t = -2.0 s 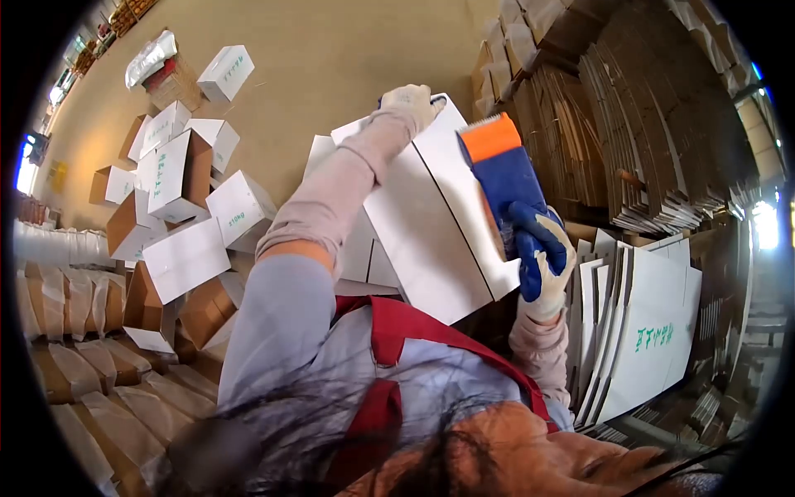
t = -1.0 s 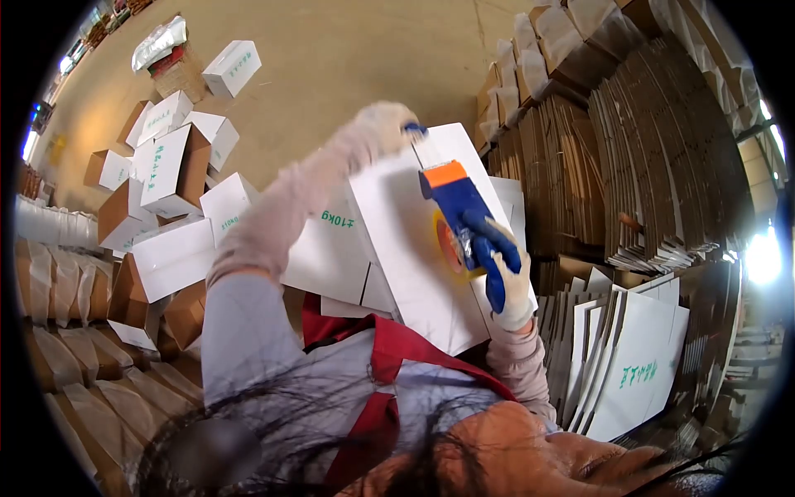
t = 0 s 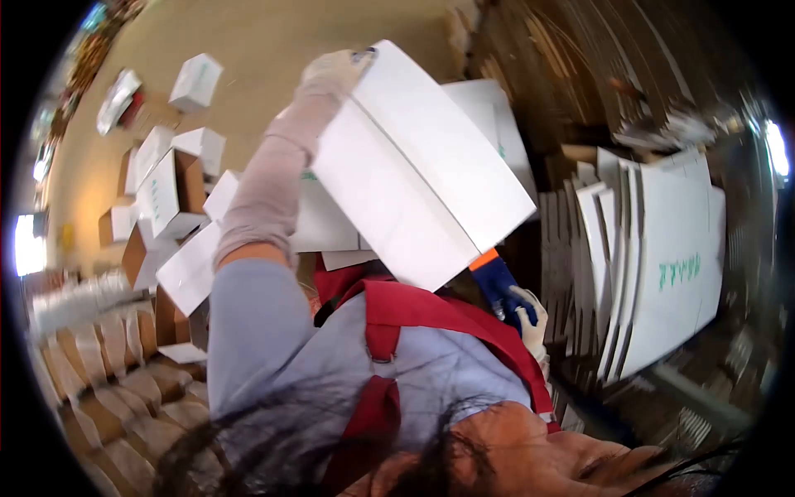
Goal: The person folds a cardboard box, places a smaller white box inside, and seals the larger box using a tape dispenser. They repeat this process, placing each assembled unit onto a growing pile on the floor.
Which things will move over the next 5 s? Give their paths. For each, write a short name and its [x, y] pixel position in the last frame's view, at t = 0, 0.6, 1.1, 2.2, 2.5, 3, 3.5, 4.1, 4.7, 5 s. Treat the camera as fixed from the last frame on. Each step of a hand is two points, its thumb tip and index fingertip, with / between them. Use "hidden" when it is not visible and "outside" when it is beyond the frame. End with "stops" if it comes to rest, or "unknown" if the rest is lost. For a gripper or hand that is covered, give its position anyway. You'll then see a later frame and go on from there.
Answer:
blue and orange tape dispenser: [497, 283] [230, 227] [430, 230] [505, 141] [529, 114] [538, 117] [531, 133] [453, 130] [409, 150] [388, 127]
white cardboard box with green print: [416, 168] [99, 210] [133, 276] stops
white cardboard box with green print: [329, 217] [329, 217] [393, 168] [406, 154] [410, 161] [408, 157] [392, 168] [403, 165] [369, 160] [392, 161]
right hand: [522, 313]/[519, 299] [268, 213]/[262, 211] [446, 255]/[442, 240] [409, 74]/[434, 65] [518, 145]/[530, 128] [518, 156]/[529, 142] [486, 181]/[498, 166] [481, 193]/[472, 166] [441, 197]/[428, 176] [421, 159]/[413, 139]

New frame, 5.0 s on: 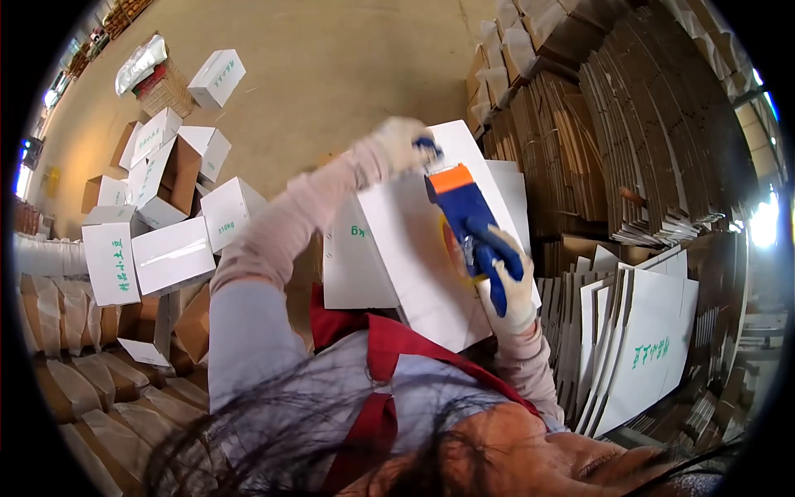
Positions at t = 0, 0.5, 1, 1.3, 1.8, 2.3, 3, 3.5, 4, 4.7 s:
blue and orange tape dispenser: [462, 216] [469, 225] [498, 357] [515, 370] [345, 227] [445, 288] [635, 331] [455, 149] [547, 207] [541, 207]
white cardboard box with green print: [435, 236] [436, 237] [436, 241] [444, 220] [232, 133] [163, 110] stops
white cardboard box with green print: [354, 258] [354, 258] [354, 258] [354, 258] [354, 258] [420, 225] [466, 242] [418, 230] [413, 235] [426, 229]
left hand: [429, 149]/[426, 141] [439, 128]/[424, 118] [499, 263]/[509, 230] [515, 325]/[537, 306] [94, 141]/[96, 140] [424, 183]/[422, 156] [430, 204]/[439, 184] [457, 284]/[461, 269] [367, 264]/[375, 230] [449, 247]/[448, 215]
right hand: [489, 256]/[479, 232] [499, 255]/[485, 231] [507, 385]/[506, 371] [512, 368]/[510, 350] [377, 236]/[364, 222] [458, 300]/[453, 288] [657, 362]/[654, 342] [449, 180]/[464, 159] [546, 229]/[552, 208] [528, 237]/[536, 216]

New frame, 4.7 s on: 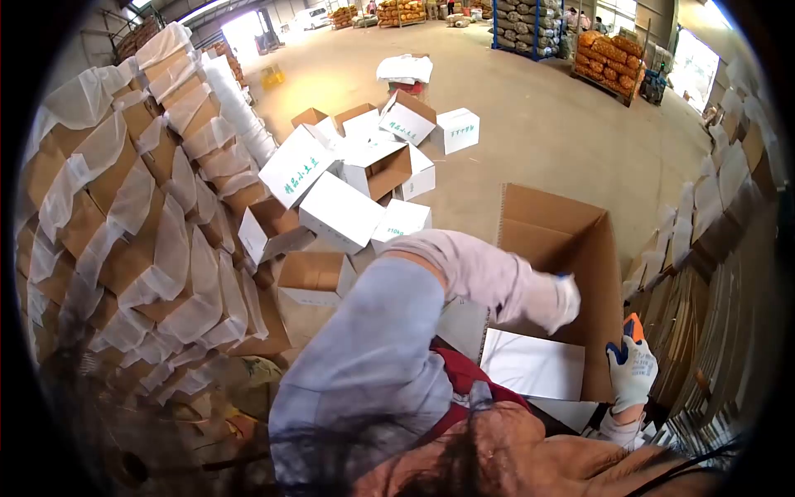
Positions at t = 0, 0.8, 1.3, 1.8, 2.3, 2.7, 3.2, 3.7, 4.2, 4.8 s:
blue and orange tape dispenser: [632, 331] [592, 326] [564, 292] [561, 286] [564, 271] [524, 453] [527, 391] [501, 326] [503, 427] [705, 400]
white cardboard box with green print: [553, 296] [539, 300] [537, 293] [538, 282] [536, 319] [527, 332] [521, 307] [340, 123] stops
white cardboard box with green print: [462, 329] [462, 329] [462, 329] [462, 329] [462, 329] [462, 329] [462, 329] [462, 329] [533, 340] [570, 325]
left hand: [557, 324]/[569, 303] [586, 236]/[581, 217] [567, 216]/[565, 231] [561, 254]/[560, 261] [552, 224]/[544, 219] [587, 247]/[579, 232] [537, 197]/[523, 189] [522, 198]/[523, 185] [547, 312]/[567, 290] [559, 295]/[575, 292]
right hand: [612, 350]/[625, 338] [572, 354]/[583, 332] [565, 322]/[566, 309] [562, 315]/[567, 303] [573, 290]/[575, 275] [516, 485]/[521, 472] [530, 382]/[533, 370] [505, 340]/[506, 332] [489, 448]/[499, 439] [698, 441]/[703, 420]

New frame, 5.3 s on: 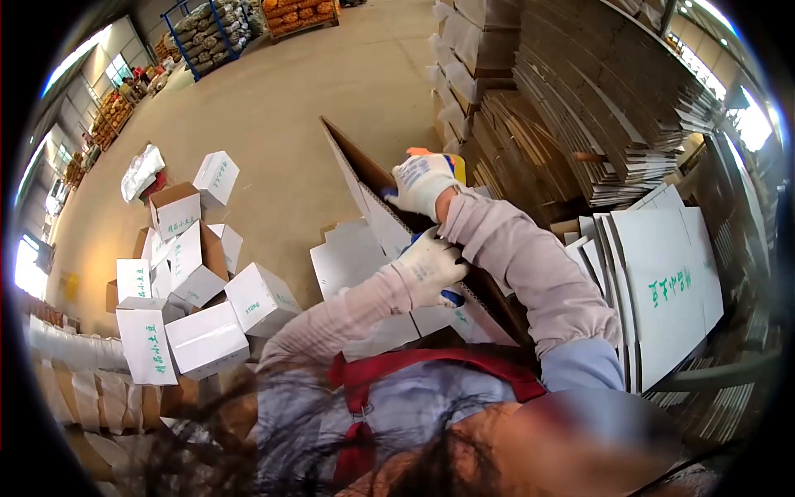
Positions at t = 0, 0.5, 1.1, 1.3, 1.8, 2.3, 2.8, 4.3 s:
blue and orange tape dispenser: [437, 163] [505, 205] [511, 204] [512, 202] [468, 232] [404, 234] [409, 231] [487, 335]
white cardboard box with green print: [416, 236] [418, 250] [414, 249] [418, 243] [404, 248] [417, 255] [390, 242] [388, 255]
left hand: [452, 302]/[459, 270] [368, 299]/[387, 273] [431, 303]/[404, 291] [391, 190]/[377, 161] [355, 174]/[340, 160] [390, 165]/[376, 171] [390, 205]/[387, 220] [341, 175]/[328, 184]
right hand: [393, 191]/[411, 181] [492, 235]/[496, 223] [488, 236]/[494, 226] [491, 232]/[496, 222] [451, 277]/[445, 262] [439, 258]/[428, 247] [436, 259]/[425, 251] [491, 320]/[481, 311]

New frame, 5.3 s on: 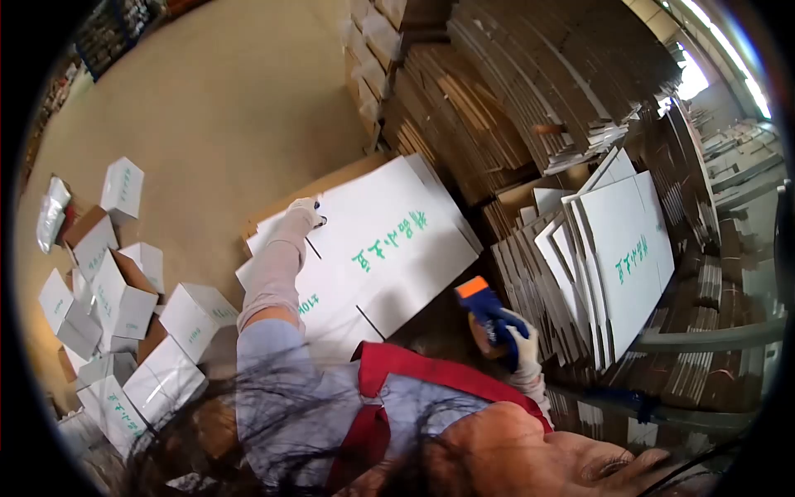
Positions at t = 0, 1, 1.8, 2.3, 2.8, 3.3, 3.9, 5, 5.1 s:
blue and orange tape dispenser: [486, 316] hidden [479, 192] [471, 188] [432, 225] [378, 256] [382, 255] [477, 342] [485, 339]
white cardboard box with green print: [366, 261] [357, 268] [379, 273] [384, 266] [368, 269] [375, 262] [360, 270] [387, 266] [380, 263]
left hand: [323, 224]/[313, 206] [342, 297]/[352, 278] [484, 349]/[458, 328] [378, 244]/[370, 208] [285, 180]/[264, 153] [328, 158]/[311, 163] [349, 216]/[353, 229] [345, 172]/[319, 163] [333, 172]/[308, 169]
right hand: [506, 325]/[499, 311] [304, 216]/[319, 192] [454, 227]/[457, 212] [451, 224]/[454, 206] [413, 275]/[407, 256] [417, 284]/[403, 265] [423, 282]/[404, 269] [503, 355]/[497, 344] [491, 339]/[483, 328]

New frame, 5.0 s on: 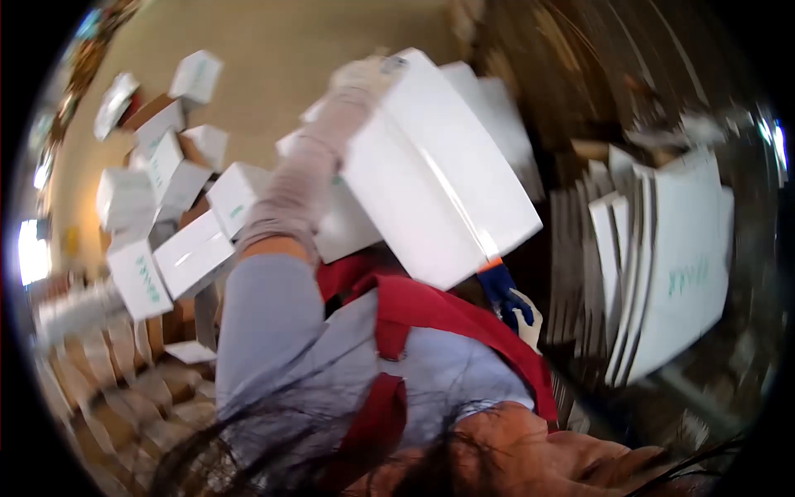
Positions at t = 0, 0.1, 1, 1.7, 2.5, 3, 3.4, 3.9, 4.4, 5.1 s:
blue and orange tape dispenser: [498, 286] [507, 286] [437, 233] [591, 222] [422, 62] [529, 120] [530, 128] [455, 161] [392, 157] [387, 163]
white cardboard box with green print: [429, 171] [420, 166] [138, 198] stops
white cardboard box with green print: [345, 224] [345, 224] [392, 155] [398, 174] [402, 188] [408, 194] [404, 180] [386, 192] [395, 183] [362, 177]
left hand: [404, 66]/[381, 56] [390, 64]/[368, 60] [391, 108]/[377, 77] [363, 134]/[368, 105] [371, 230]/[372, 200] [490, 296]/[487, 251] [431, 204]/[419, 176] [333, 152]/[323, 136] [370, 67]/[357, 69] [357, 123]/[367, 131]
right hand: [519, 312]/[518, 298] [513, 288]/[510, 273] [451, 250]/[451, 238] [607, 262]/[605, 240] [404, 95]/[420, 80] [491, 152]/[501, 135] [488, 157]/[499, 143] [438, 205]/[437, 185] [437, 209]/[427, 185] [419, 204]/[410, 176]

